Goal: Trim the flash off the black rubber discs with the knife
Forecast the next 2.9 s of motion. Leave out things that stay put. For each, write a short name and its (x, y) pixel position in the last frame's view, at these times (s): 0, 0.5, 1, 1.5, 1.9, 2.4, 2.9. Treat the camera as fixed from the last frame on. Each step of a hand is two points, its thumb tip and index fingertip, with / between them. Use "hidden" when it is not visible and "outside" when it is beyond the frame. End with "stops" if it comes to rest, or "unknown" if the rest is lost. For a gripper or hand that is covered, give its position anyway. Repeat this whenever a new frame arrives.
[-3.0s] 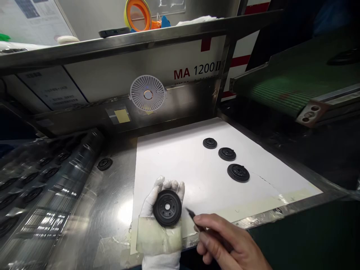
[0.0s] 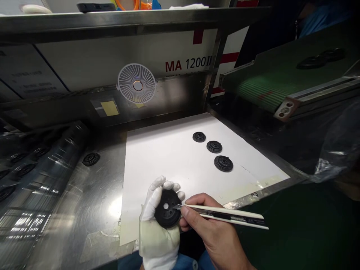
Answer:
white-handled utility knife: (222, 214) (217, 208) (213, 205) (212, 205) (210, 198) (222, 202) (222, 209)
left hand: (162, 193)/(160, 182) (159, 193)/(160, 185) (158, 195)/(160, 186) (158, 196)/(159, 185) (156, 190)/(162, 177) (174, 203)/(166, 194) (173, 204)/(167, 199)
right hand: (184, 202)/(186, 206) (183, 201)/(184, 206) (180, 201)/(183, 207) (180, 200)/(182, 206) (184, 198)/(185, 202) (197, 198)/(195, 199) (192, 203)/(192, 207)

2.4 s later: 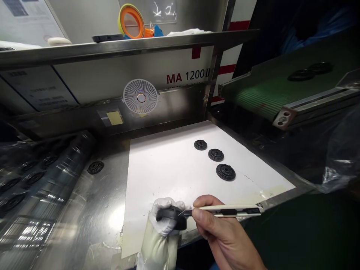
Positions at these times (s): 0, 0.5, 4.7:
white-handled utility knife: (222, 212) (223, 220) (249, 157)
black rubber disc: (171, 218) (173, 220) (96, 186)
left hand: (175, 213)/(168, 203) (175, 214)/(168, 209) (226, 85)/(228, 90)
right hand: (197, 208)/(196, 209) (193, 213)/(193, 217) (252, 158)/(245, 153)

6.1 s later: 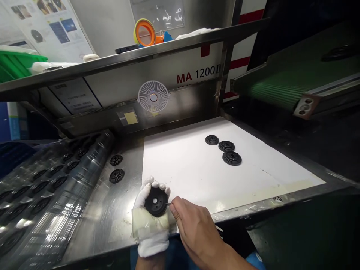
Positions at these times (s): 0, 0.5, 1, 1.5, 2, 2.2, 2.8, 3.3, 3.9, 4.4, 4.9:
white-handled utility knife: (173, 205) (173, 203) (167, 210) (166, 214) (165, 213) (167, 206) (165, 210) stops
left hand: (151, 185)/(149, 180) (150, 185)/(148, 179) (145, 187)/(143, 182) (146, 187)/(144, 181) (148, 190)/(148, 177) (145, 191)/(148, 178) (146, 190)/(150, 177) (145, 188)/(146, 178) (146, 189)/(147, 177) (147, 187)/(147, 178) (149, 187)/(148, 179)
right hand: (174, 206)/(177, 216) (173, 205)/(175, 216) (168, 210)/(170, 220) (167, 212)/(171, 223) (166, 213)/(169, 224) (169, 209)/(171, 219) (167, 211)/(169, 220) (165, 216)/(165, 225) stops

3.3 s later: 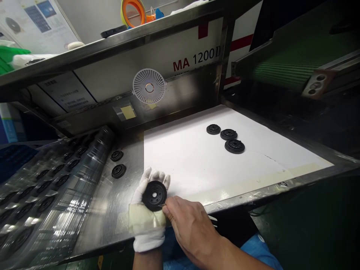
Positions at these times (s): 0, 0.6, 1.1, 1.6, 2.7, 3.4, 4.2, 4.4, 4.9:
white-handled utility knife: (166, 205) (166, 205) (168, 206) (168, 204) (172, 197) (171, 198) (169, 203) (171, 202) (185, 222)
right hand: (168, 207)/(170, 215) (169, 206)/(170, 215) (170, 208)/(171, 217) (171, 207)/(171, 214) (174, 199)/(175, 208) (173, 200)/(174, 209) (172, 204)/(173, 214) (173, 204)/(173, 213) (180, 248)/(188, 229)

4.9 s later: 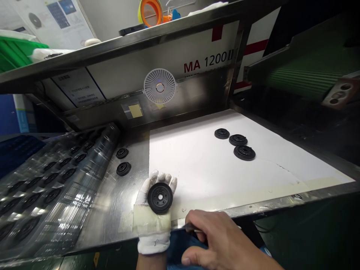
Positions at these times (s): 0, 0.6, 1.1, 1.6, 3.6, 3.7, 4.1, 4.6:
white-handled utility knife: (192, 228) (226, 211) (227, 216) (195, 225) hidden hidden (204, 193) (191, 193)
black rubber disc: (160, 198) (169, 201) (170, 202) (171, 202) (120, 172) stops
black rubber disc: (222, 133) (222, 133) (222, 133) (222, 133) (169, 176) (169, 186) (174, 181) (176, 197)
left hand: (151, 182)/(153, 174) (161, 184)/(161, 175) (160, 186)/(161, 176) (163, 183)/(163, 177) (163, 158)/(166, 161) (161, 170)/(163, 169) (166, 181)/(168, 169) (173, 180)/(171, 172)
right hand: (186, 256)/(195, 236) (218, 195)/(207, 187) (219, 194)/(212, 185) (193, 225)/(190, 227) unknown

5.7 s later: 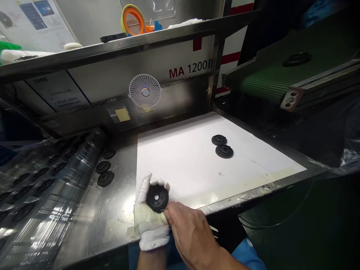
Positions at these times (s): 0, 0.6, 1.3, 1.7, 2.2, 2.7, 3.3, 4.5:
white-handled utility knife: (167, 210) (168, 208) (169, 212) (169, 210) (172, 204) (173, 205) (170, 210) (172, 209)
left hand: (152, 182)/(149, 175) (150, 184)/(148, 176) (152, 185)/(152, 177) (152, 182)/(151, 179) (152, 185)/(153, 177) (152, 183)/(152, 179) (148, 184)/(148, 179) (154, 188)/(157, 176)
right hand: (170, 211)/(171, 221) (170, 210)/(171, 219) (170, 213)/(172, 223) (172, 213)/(173, 223) (176, 207)/(177, 217) (174, 211)/(176, 221) stops

